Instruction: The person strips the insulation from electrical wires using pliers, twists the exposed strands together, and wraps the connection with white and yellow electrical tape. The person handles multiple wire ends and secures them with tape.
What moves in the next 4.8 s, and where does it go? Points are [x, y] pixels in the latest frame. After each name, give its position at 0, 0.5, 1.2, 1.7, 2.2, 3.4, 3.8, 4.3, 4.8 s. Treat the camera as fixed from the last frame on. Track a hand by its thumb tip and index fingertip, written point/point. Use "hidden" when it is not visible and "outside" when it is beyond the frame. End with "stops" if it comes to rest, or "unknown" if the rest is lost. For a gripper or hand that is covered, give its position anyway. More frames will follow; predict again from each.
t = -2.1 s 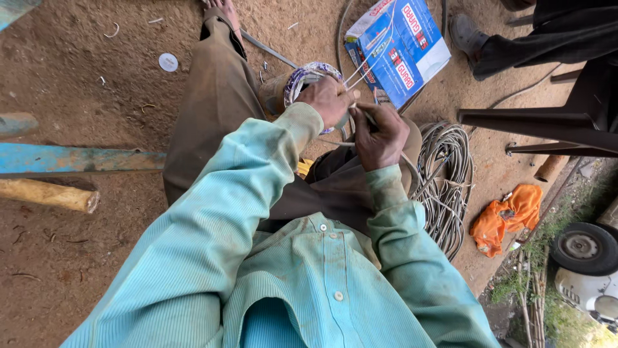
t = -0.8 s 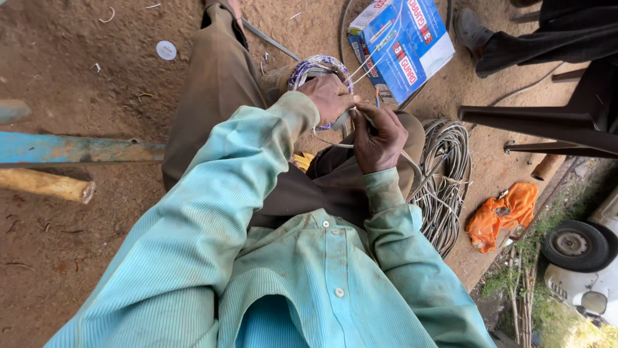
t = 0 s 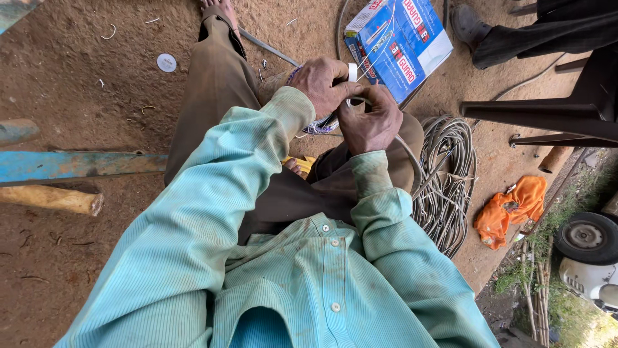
white tape roll: [352, 72] [350, 73] [346, 74] hidden hidden [328, 84] [330, 76] [333, 66] [307, 18]
grey cable with spliced wire ends: [351, 102] [350, 103] [356, 103] [347, 97] [340, 93] [346, 86] [345, 86] [347, 85] [344, 92]
left hand: [362, 90]/[351, 87] [349, 93]/[333, 100] [356, 97]/[360, 69] [347, 83]/[335, 92] [333, 87]/[324, 84] [341, 94]/[339, 82] [345, 76]/[331, 89] [345, 80]/[344, 65] [328, 41]/[314, 34]
right hand: [343, 91]/[358, 96] [335, 109]/[346, 99] [338, 111]/[346, 100] [341, 100]/[347, 94] [340, 101]/[345, 99] [344, 93]/[344, 89] [341, 93]/[345, 88] [341, 94]/[345, 90] [334, 99]/[341, 96]

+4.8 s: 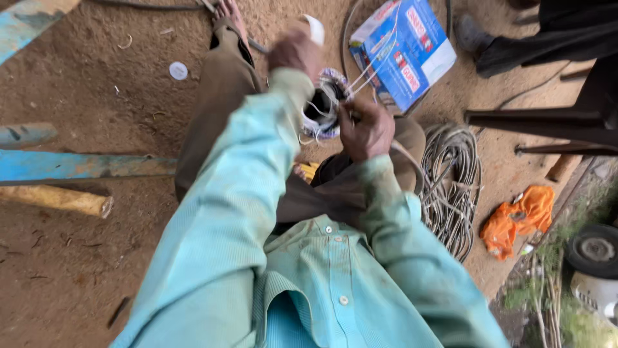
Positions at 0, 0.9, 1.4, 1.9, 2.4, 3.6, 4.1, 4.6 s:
white tape roll: [313, 30] [13, 125] outside hidden hidden outside stops
grey cable with spliced wire ends: [348, 100] [338, 103] [359, 113] [394, 135] [396, 126] [397, 128] [399, 123] [400, 154]
left hand: [332, 52]/[319, 45] [62, 149]/[29, 146] outside outside outside outside unknown
right hand: [338, 107]/[345, 104] [342, 91]/[351, 88] [363, 113]/[373, 89] [388, 132]/[406, 110] [389, 122]/[410, 100] [386, 131]/[411, 101] [391, 135]/[413, 101] [401, 130]/[426, 104]

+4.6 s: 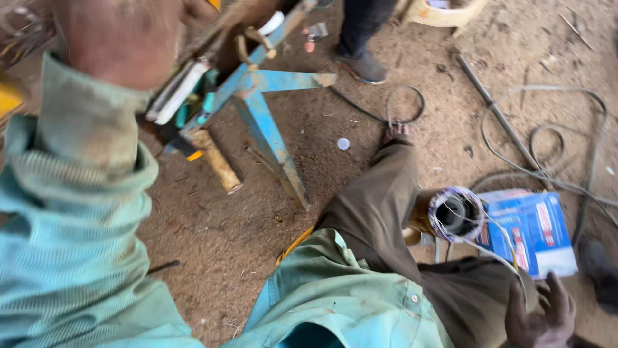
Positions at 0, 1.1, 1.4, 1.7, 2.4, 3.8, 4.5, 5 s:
yellow tape strip: [213, 5] [522, 306] [504, 297] [492, 291] [455, 287] [453, 226] [460, 268] [457, 269]
grey cable with spliced wire ends: [517, 271] [517, 271] [517, 271] [517, 271] [517, 271] [484, 284] [479, 275] [480, 274]
left hand: [186, 12]/outside [485, 288]/[496, 299] [490, 305]/[492, 297] [471, 289]/[476, 285] [451, 299]/[464, 279] [456, 225]/[454, 227] [457, 260]/[460, 263] [451, 259]/[451, 262]
right hand: [513, 279]/[549, 272] [458, 285]/[503, 271] [463, 288]/[484, 276] [478, 301]/[478, 278] [447, 292]/[445, 290] [464, 280]/[482, 268] [470, 274]/[479, 260] [470, 273]/[475, 266]

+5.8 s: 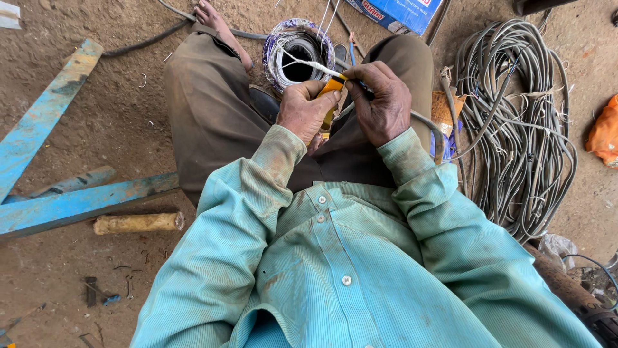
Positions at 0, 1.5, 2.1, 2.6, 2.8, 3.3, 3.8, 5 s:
yellow tape strip: [330, 95] [323, 72] [334, 99] [327, 103] [336, 71] [341, 103] [316, 93] [316, 105]
grey cable with spliced wire ends: [351, 81] [353, 59] [347, 80] [350, 80] [348, 82] stops
left hand: [339, 91]/[340, 92] [353, 37]/[329, 29] [346, 88]/[341, 55] [339, 82]/[337, 94] [345, 53]/[336, 58] [323, 81]/[317, 83] [327, 98]/[331, 106] [329, 93]/[333, 94]
right hand: [348, 86]/[348, 76] [341, 76]/[342, 65] [346, 85]/[347, 75] [355, 86]/[355, 80] [349, 91]/[350, 82] [343, 90]/[346, 85] [351, 90]/[350, 83] [353, 89]/[350, 81]

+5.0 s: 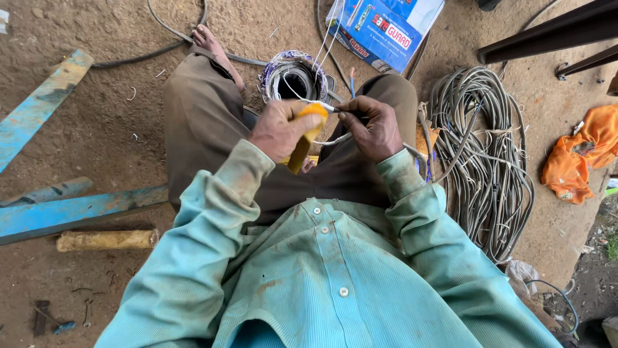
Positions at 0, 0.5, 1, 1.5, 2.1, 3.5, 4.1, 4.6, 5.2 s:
yellow tape strip: [308, 128] [327, 77] [321, 115] [320, 81] [317, 123] [322, 113] [323, 76] [343, 70] [334, 92]
grey cable with spliced wire ends: [337, 110] [333, 104] [336, 102] [332, 107] [332, 104] [332, 105] [334, 109] [330, 100] [332, 108]
left hand: [321, 117]/[324, 118] [326, 75]/[326, 73] [336, 118]/[323, 95] [328, 89]/[329, 93] [292, 57]/[289, 65] [331, 117]/[323, 107] [332, 83]/[328, 90] [298, 16]/[293, 19] [320, 101]/[320, 100]
right hand: [342, 115]/[340, 108] [329, 116]/[334, 108] [338, 112]/[337, 107] [340, 115]/[340, 108] [334, 110]/[334, 109] [336, 110]/[335, 104] [339, 113]/[336, 109] [332, 107]/[334, 101] [335, 114]/[332, 108]

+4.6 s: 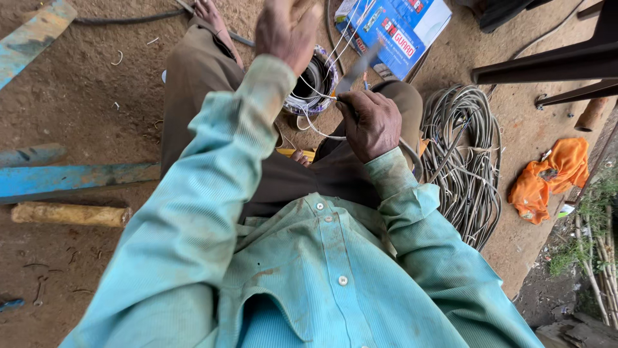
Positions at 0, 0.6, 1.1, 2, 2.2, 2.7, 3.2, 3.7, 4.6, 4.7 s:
yellow tape strip: [357, 70] [343, 91] [333, 106] [339, 78] [342, 82] [330, 109] [335, 75] [326, 118] [341, 76] [327, 112]
left hand: [322, 7]/[315, 9] [326, 98]/[326, 96] [344, 106]/[336, 91] [341, 87]/[336, 84] [343, 61]/[335, 57] [346, 113]/[345, 105] [342, 78]/[334, 75] [326, 106]/[318, 103] [312, 34]/[305, 43] [303, 68]/[298, 82]

